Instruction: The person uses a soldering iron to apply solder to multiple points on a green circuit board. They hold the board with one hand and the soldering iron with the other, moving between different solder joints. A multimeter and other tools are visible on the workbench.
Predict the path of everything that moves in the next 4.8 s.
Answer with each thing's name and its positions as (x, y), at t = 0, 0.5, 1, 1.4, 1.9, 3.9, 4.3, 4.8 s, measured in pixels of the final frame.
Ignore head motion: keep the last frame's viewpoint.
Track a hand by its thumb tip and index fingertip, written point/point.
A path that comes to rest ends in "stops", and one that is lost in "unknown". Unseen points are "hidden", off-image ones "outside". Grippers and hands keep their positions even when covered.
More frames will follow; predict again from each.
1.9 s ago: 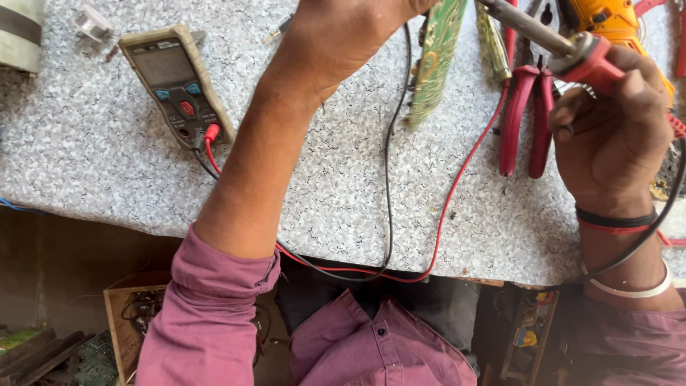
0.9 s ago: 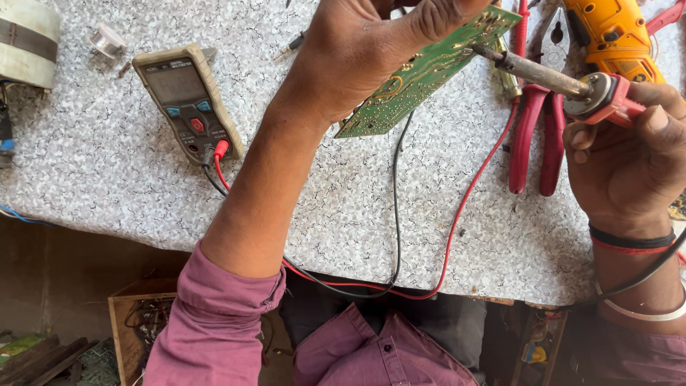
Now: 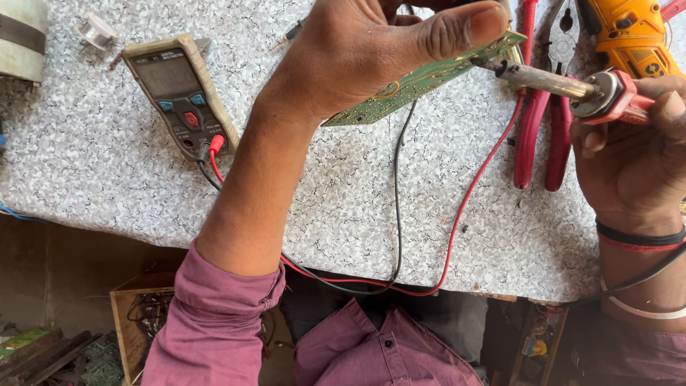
green circuit board: (427, 79) (422, 83) (417, 83) (424, 74) (408, 63) hidden (398, 130) (423, 137)
red-handled soldering iron: (608, 96) (604, 98) (604, 99) (602, 98) (590, 98) (568, 96) outside outside
left hand: (474, 44)/(467, 46) (474, 53)/(465, 52) (458, 53)/(464, 47) (458, 38)/(460, 36) outside unknown
right hand: (656, 117)/(627, 116) (649, 119)/(623, 116) (639, 120)/(616, 117) (633, 118)/(612, 115) (627, 120)/(609, 115) (624, 113)/(603, 104) outside outside

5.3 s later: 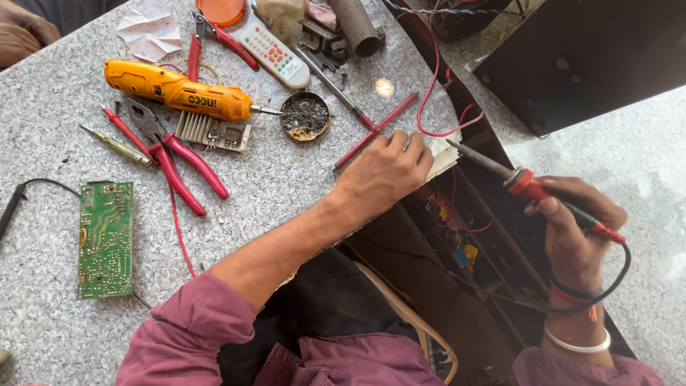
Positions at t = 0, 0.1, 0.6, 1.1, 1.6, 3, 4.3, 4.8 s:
red-handled soldering iron: (525, 184) (521, 187) (467, 171) (465, 175) (452, 175) (259, 159) (201, 205) (200, 205)
speckled grey table cover sheet: (161, 236) (161, 235) (160, 242) (158, 245) (157, 250) (84, 320) stops
left hand: (408, 162)/(411, 152) (411, 147)/(408, 143) (400, 112)/(382, 114) (400, 115)/(382, 116) (401, 115)/(381, 117) (110, 226)/(100, 193) (120, 221)/(116, 194) (129, 225)/(117, 194)
right hand: (542, 200)/(540, 190) (535, 204)/(536, 193) (476, 195)/(476, 176) (470, 204)/(463, 180) (468, 209)/(455, 187) (282, 149)/(278, 152) (221, 222)/(217, 206) (220, 223)/(217, 206)

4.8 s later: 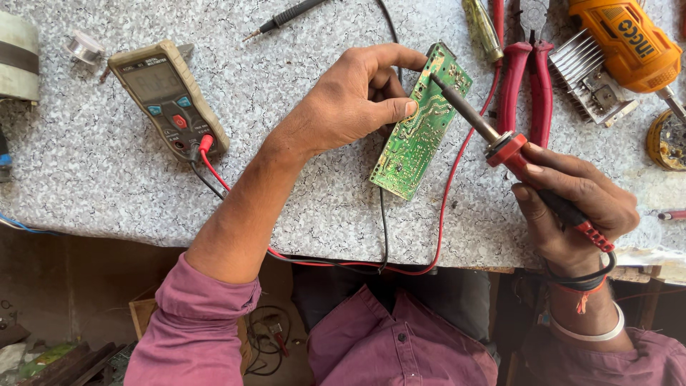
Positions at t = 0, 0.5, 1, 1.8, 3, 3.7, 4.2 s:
left hand: (415, 110)/(425, 66) (415, 108)/(424, 63) (413, 108)/(424, 65) (413, 108)/(424, 64) (415, 109)/(426, 65) (411, 108)/(419, 82) (410, 108)/(415, 82)

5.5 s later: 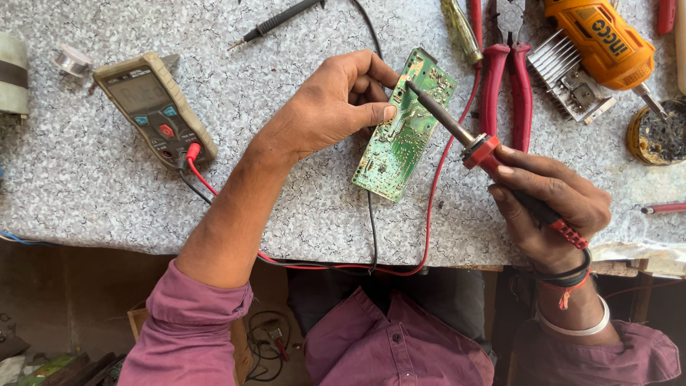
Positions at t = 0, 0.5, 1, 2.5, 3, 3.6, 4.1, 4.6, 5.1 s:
green circuit board: (405, 125) (406, 124) (404, 123) (405, 122) (413, 119) stops
red-handled soldering iron: (482, 152) (485, 154) (485, 150) (482, 146) (481, 146) (483, 143) (477, 140) (476, 141) (502, 136)
right hand: (492, 182)/(503, 166) (494, 184)/(506, 168) (494, 179)/(507, 163) (490, 177)/(503, 160) (487, 178)/(501, 162) (490, 173)/(504, 156) (483, 171)/(499, 154) (481, 173)/(496, 156) (517, 166)/(531, 148)

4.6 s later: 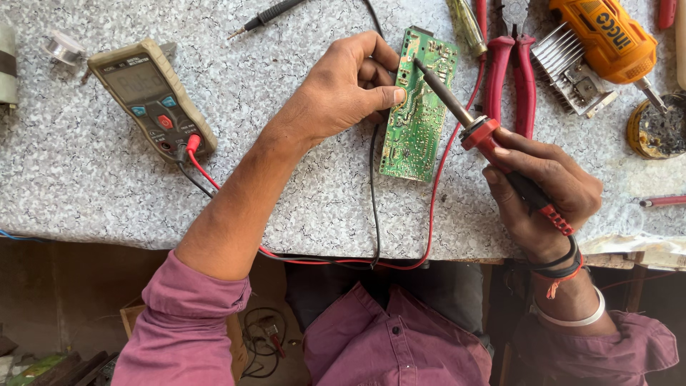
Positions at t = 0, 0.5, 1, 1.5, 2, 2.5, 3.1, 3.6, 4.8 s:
green circuit board: (418, 105) (417, 107) (411, 115) (408, 118) (409, 117) (405, 120) (383, 133) stops
red-handled soldering iron: (481, 134) (507, 129) (595, 129) (590, 136) (506, 137) (501, 135) (489, 139) stops
left hand: (401, 94)/(397, 72) (401, 93)/(399, 71) (396, 97)/(397, 76) (395, 99)/(396, 78) (396, 99)/(397, 78) (388, 103)/(409, 46) (384, 91)/(398, 60) (382, 92)/(402, 56) (384, 94)/(408, 59)
right hand: (486, 166)/(501, 149) (522, 159)/(535, 141) (644, 139)/(606, 137) (641, 143)/(609, 139) (516, 166)/(533, 149) (508, 165)/(524, 146) (497, 173)/(511, 156) stops

